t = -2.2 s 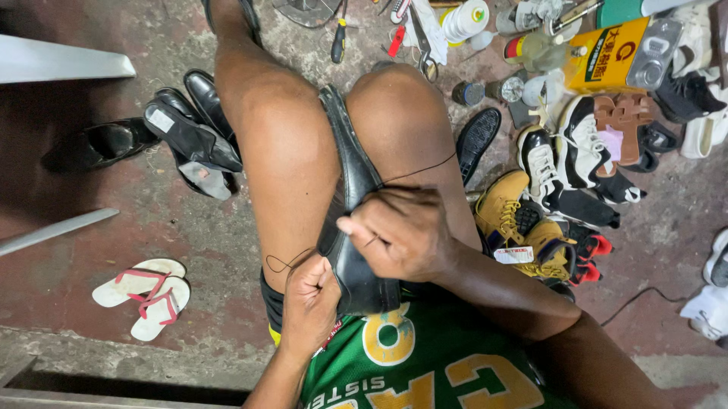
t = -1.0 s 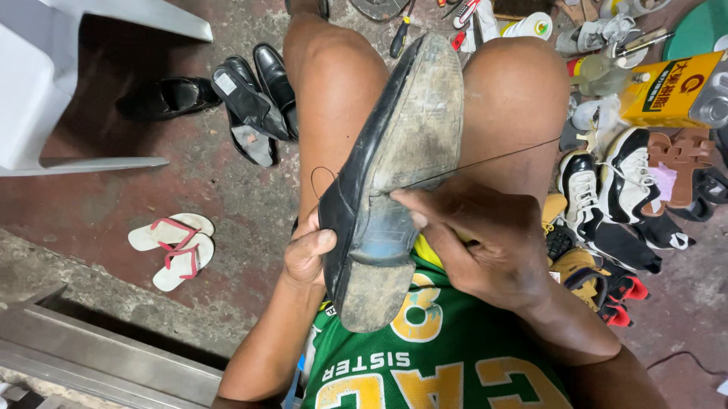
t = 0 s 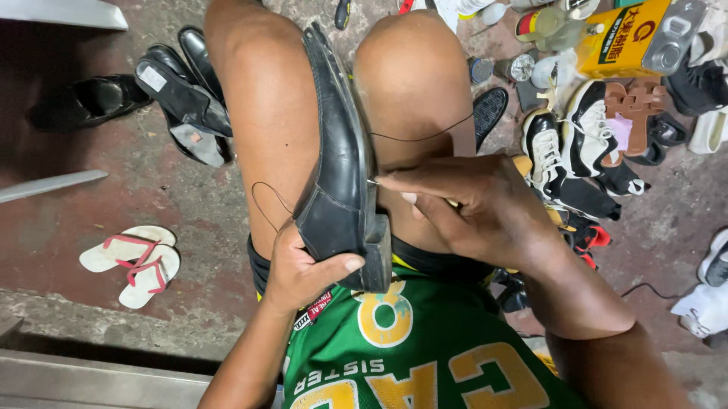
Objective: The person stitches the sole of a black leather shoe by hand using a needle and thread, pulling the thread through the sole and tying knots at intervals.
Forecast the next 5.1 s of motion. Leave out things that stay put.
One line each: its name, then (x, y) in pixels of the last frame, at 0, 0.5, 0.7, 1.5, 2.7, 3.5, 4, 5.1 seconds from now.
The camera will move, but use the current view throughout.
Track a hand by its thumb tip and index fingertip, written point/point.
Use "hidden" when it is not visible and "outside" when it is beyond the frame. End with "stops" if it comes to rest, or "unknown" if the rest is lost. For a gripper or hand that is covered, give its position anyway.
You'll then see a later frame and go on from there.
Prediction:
black leather shoe: (344, 170) (345, 161) (341, 158) (369, 166) (363, 178) (365, 179) (373, 179) (388, 172)
stitching awl: (438, 198) (400, 189) (391, 186) (458, 172) (453, 215) (417, 208) (419, 204) (478, 196)
black thread: (419, 139) (419, 139) (419, 139) (286, 225) (288, 235) (294, 231) (419, 132) (435, 126)
left hand: (357, 258)/(356, 228) (370, 251)/(366, 228) (370, 248)/(364, 228) (166, 245)/(149, 235) (344, 234)/(352, 212) (357, 229)/(362, 204) (357, 243)/(358, 221) (439, 205)/(434, 197)
right hand: (409, 196)/(386, 174) (419, 192)/(382, 177) (410, 187)/(379, 173) (437, 186)/(425, 175) (429, 217)/(414, 204) (425, 214)/(412, 205) (415, 228)/(446, 200) (448, 220)/(480, 198)

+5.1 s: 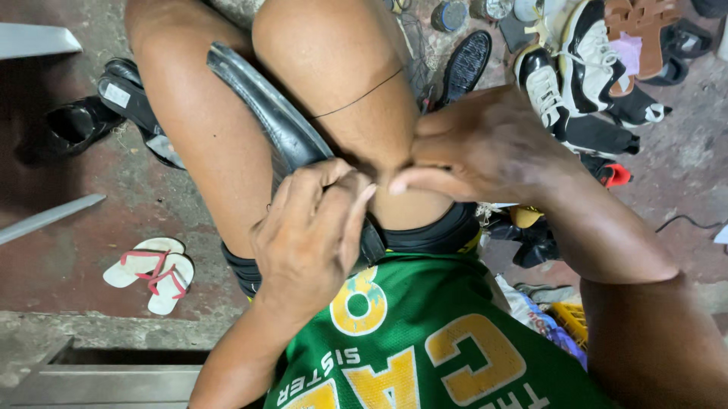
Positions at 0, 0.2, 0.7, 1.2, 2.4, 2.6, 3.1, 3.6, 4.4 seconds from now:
black leather shoe: (293, 142) (293, 142) (293, 142) (293, 142) (293, 142) (293, 142) (293, 142) (293, 142) (314, 165)
stitching awl: (427, 167) (424, 131) (620, 13) (499, 49) (413, 195) (441, 195) (439, 149) (433, 163) (424, 184)
black thread: (359, 99) (349, 113) (360, 97) (353, 97) (352, 182) (378, 202) (369, 173) (386, 157) (377, 163)
left hand: (373, 186)/(360, 180) (338, 201)/(331, 193) (285, 215)/(287, 182) (274, 216)/(279, 184) (301, 206)/(299, 177) (347, 222)/(334, 164) (393, 260)/(325, 147) (395, 264)/(317, 150) (314, 254)/(310, 229)
right hand: (397, 197)/(430, 168) (376, 152)/(382, 122) outside (499, 42)/(495, 52) (387, 200)/(374, 159) (396, 214)/(401, 205) (403, 145)/(415, 139) (548, 86)/(551, 55) (391, 210)/(401, 142)

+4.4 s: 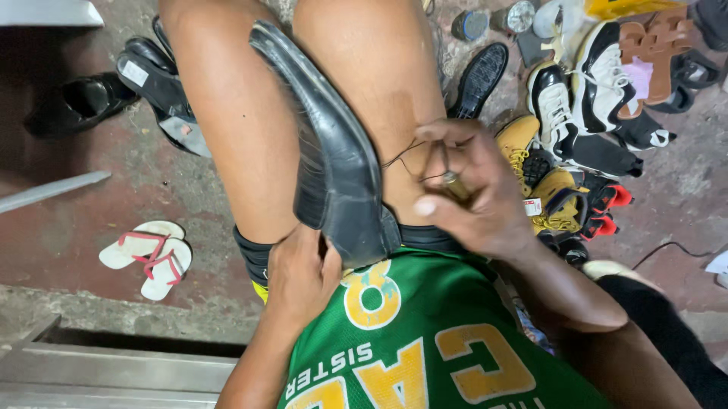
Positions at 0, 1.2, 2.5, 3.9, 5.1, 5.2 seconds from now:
black leather shoe: (337, 153) (337, 152) (324, 161) (309, 155) (300, 175) (293, 184)
stitching awl: (450, 178) (434, 179) (415, 167) (343, 205) (485, 132) (509, 91)
black thread: (403, 155) (401, 157) (397, 159) (393, 128) (389, 141) (389, 141)
left hand: (329, 242)/(327, 216) (336, 225)/(347, 209) (320, 232)/(330, 223) (324, 231)/(334, 241) (296, 227)/(302, 184) (271, 241)/(283, 181)
right hand: (415, 201)/(431, 134) (398, 215)/(416, 106) (368, 211)/(384, 154) (309, 190)/(333, 189) (511, 82)/(465, 90) (505, 89)/(470, 84)

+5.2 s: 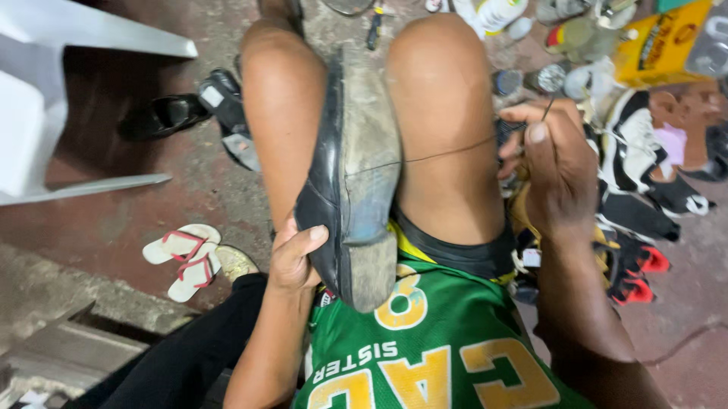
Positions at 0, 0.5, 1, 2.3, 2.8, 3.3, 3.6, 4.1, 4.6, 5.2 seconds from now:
black leather shoe: (353, 182) (353, 203) (349, 191) (349, 147) (347, 158) (352, 158) (349, 158) (349, 177) (341, 166) (364, 159)
stitching awl: (541, 123) (402, 224) (396, 219) (424, 177) (438, 178) (447, 173) (446, 174) (431, 177) (423, 178) (430, 175)
black thread: (438, 155) (438, 155) (438, 155) (438, 155) (302, 220) (277, 213) (277, 211) (297, 225) (291, 220) (294, 215)
left hand: (322, 231)/(338, 185) (318, 257)/(350, 203) (326, 253)/(352, 201) (390, 238)/(384, 230) (236, 231)/(247, 239) (326, 234)/(316, 225) (304, 238)/(316, 241) (374, 221)/(384, 198) (370, 219)/(374, 195) (364, 234)/(373, 215)
right hand: (539, 120)/(508, 117) (389, 222)/(368, 203) (395, 216)/(368, 193) (407, 181)/(408, 178) (415, 185)/(413, 178) (423, 181)/(423, 173) (424, 182)/(417, 176) (420, 186)/(405, 176) (402, 189)/(395, 178) (410, 200)/(456, 168)

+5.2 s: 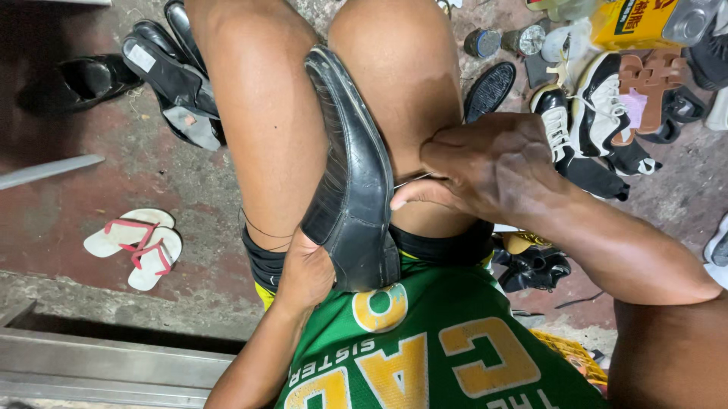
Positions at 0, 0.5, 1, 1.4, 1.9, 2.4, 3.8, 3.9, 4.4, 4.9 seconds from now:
black leather shoe: (354, 176) (389, 146) (389, 146) (389, 146) (389, 146) (389, 146) (335, 231) (331, 232) (350, 209) (350, 185)
stitching awl: (423, 177) (456, 175) (455, 191) (468, 210) (469, 199) (613, 91) (424, 165) (417, 163) (413, 176) (452, 203)
black thread: (267, 234) (424, 178) (458, 187) (445, 203) (454, 222) (439, 169) (397, 184) (399, 169) (405, 175) (412, 170)
left hand: (345, 233)/(352, 211) (279, 251)/(277, 231) (413, 194)/(410, 184) (367, 201)/(354, 156) (430, 246)/(411, 145) (441, 268)/(392, 140) (242, 243)/(238, 276) (240, 251)/(232, 283) (250, 257)/(245, 253) (312, 232)/(325, 231)
right hand: (402, 206)/(451, 169) (441, 183)/(490, 173) (424, 215)/(456, 188) (432, 221)/(434, 213) (422, 207)/(431, 198) (604, 89)/(614, 88) (374, 187)/(396, 125) (374, 190)/(392, 124) (367, 208)/(388, 138) (416, 236)/(422, 131)

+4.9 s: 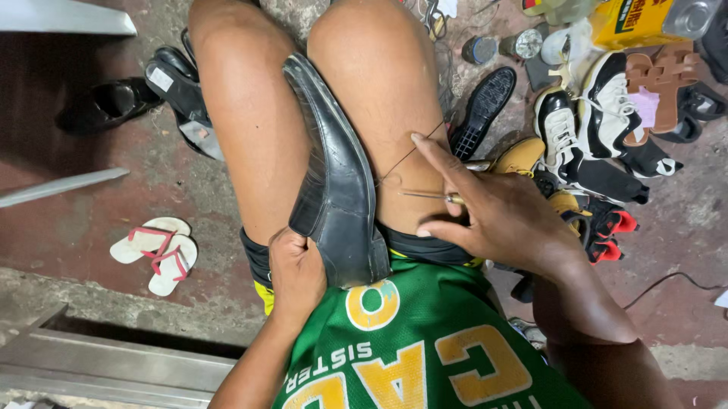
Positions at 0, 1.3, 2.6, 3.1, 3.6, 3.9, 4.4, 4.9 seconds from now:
black leather shoe: (339, 180) (301, 169) (310, 234) (298, 240) (233, 281) (213, 281) (247, 255) (247, 229)
stitching awl: (448, 198) (365, 205) (397, 164) (416, 143) (460, 145) (425, 176) (338, 239) (365, 225)
black thread: (400, 164) (343, 130) (353, 214) (272, 241) stops
left hand: (317, 231)/(330, 230) (341, 252)/(337, 264) (361, 233)/(351, 259) (407, 261)/(362, 263) (310, 258)/(317, 198) (252, 277)/(301, 198) (275, 277)/(310, 206) (297, 266)/(312, 207)
right hand: (414, 231)/(415, 128) (333, 192)/(355, 199) (362, 158)/(381, 165) (384, 138)/(395, 151) (473, 93)/(444, 105) (407, 172)/(396, 146) (332, 237)/(302, 221) (361, 219)/(325, 199)

